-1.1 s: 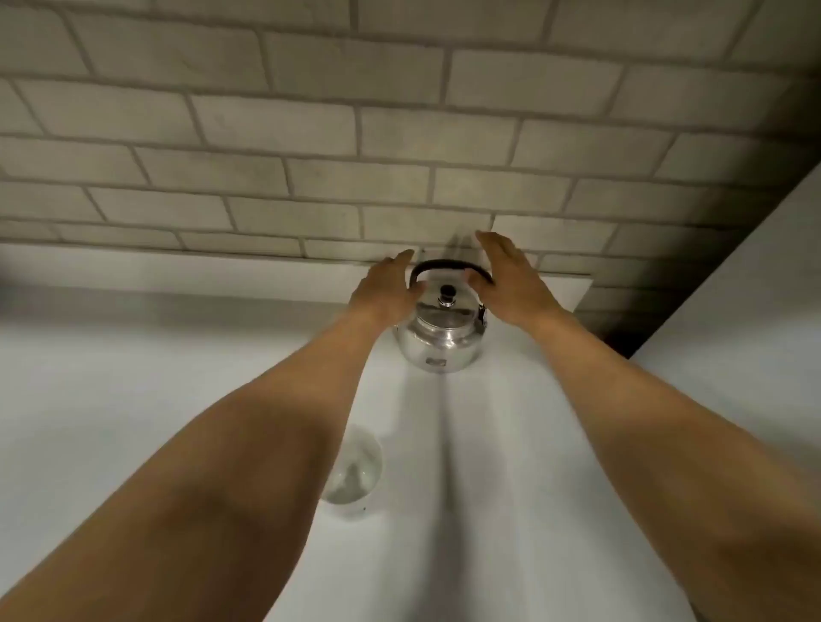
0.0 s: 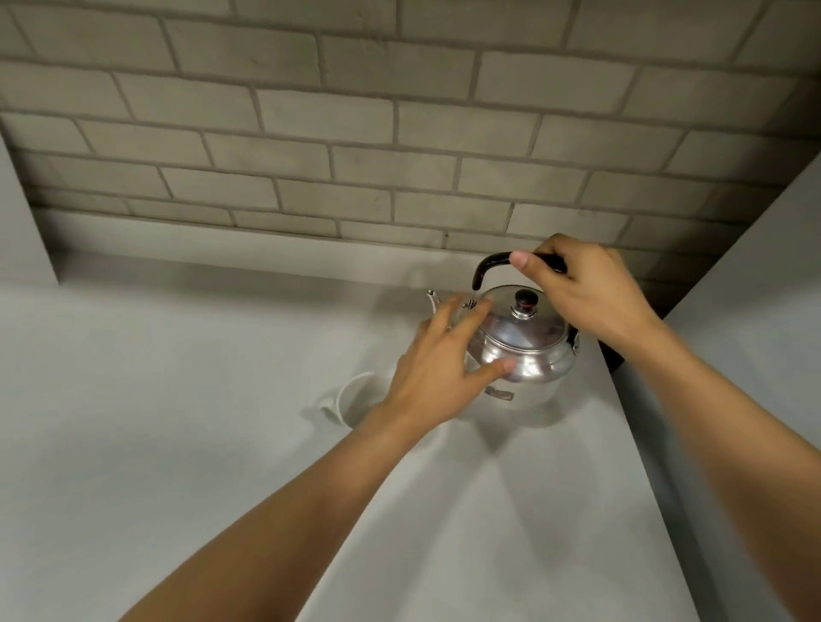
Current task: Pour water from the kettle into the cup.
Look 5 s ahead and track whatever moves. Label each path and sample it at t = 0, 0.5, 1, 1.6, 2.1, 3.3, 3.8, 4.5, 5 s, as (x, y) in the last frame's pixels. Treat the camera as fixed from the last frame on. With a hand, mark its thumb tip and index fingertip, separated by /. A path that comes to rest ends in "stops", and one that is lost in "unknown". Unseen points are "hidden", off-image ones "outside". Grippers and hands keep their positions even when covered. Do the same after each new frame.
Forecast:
silver kettle with black handle: (520, 341) (512, 412) (503, 416) (511, 414) (522, 405) (528, 388) stops
left hand: (515, 358)/(490, 293) (516, 432)/(485, 365) (509, 439)/(470, 368) (509, 431)/(467, 368) (514, 417)/(472, 361) (520, 398)/(472, 346) (517, 400)/(470, 348) stops
right hand: (516, 250)/(534, 270) (493, 324)/(512, 338) (432, 337)/(464, 333) (402, 348)/(441, 332) (395, 349)/(433, 327) (385, 334)/(416, 313) (382, 340)/(413, 318) stops

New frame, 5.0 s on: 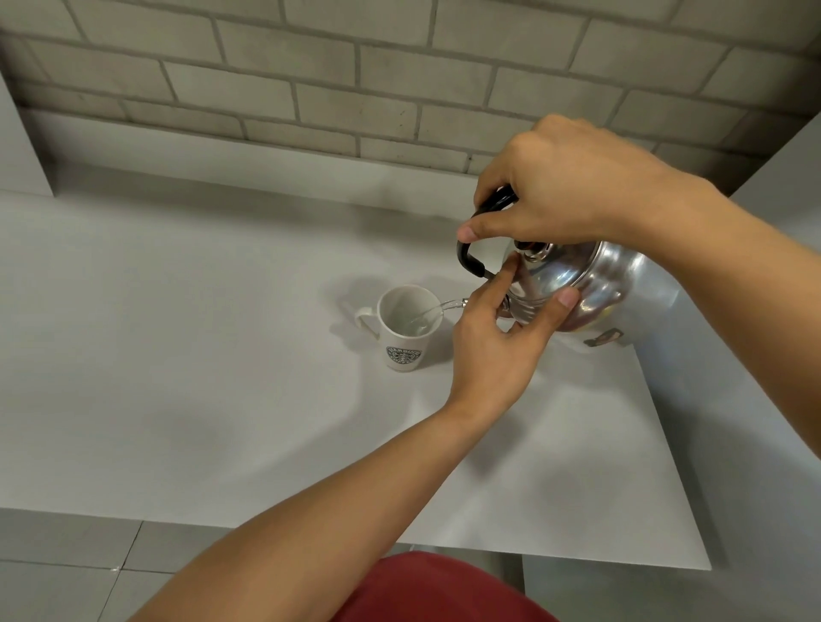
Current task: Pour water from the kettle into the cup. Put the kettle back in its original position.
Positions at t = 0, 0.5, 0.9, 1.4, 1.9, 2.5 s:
silver kettle with black handle: (580, 282) (558, 312) (584, 324) (569, 280) (499, 227) (477, 221)
left hand: (568, 290)/(519, 250) (562, 329)/(524, 273) (550, 279)/(538, 244) (539, 217)/(536, 206) (481, 179)/(477, 175) (452, 187)/(454, 186)
right hand: (451, 229)/(476, 212) (509, 230)/(525, 227) (600, 239)/(601, 237) (645, 239)/(638, 212) (554, 197)/(545, 193) (522, 192)/(515, 185)

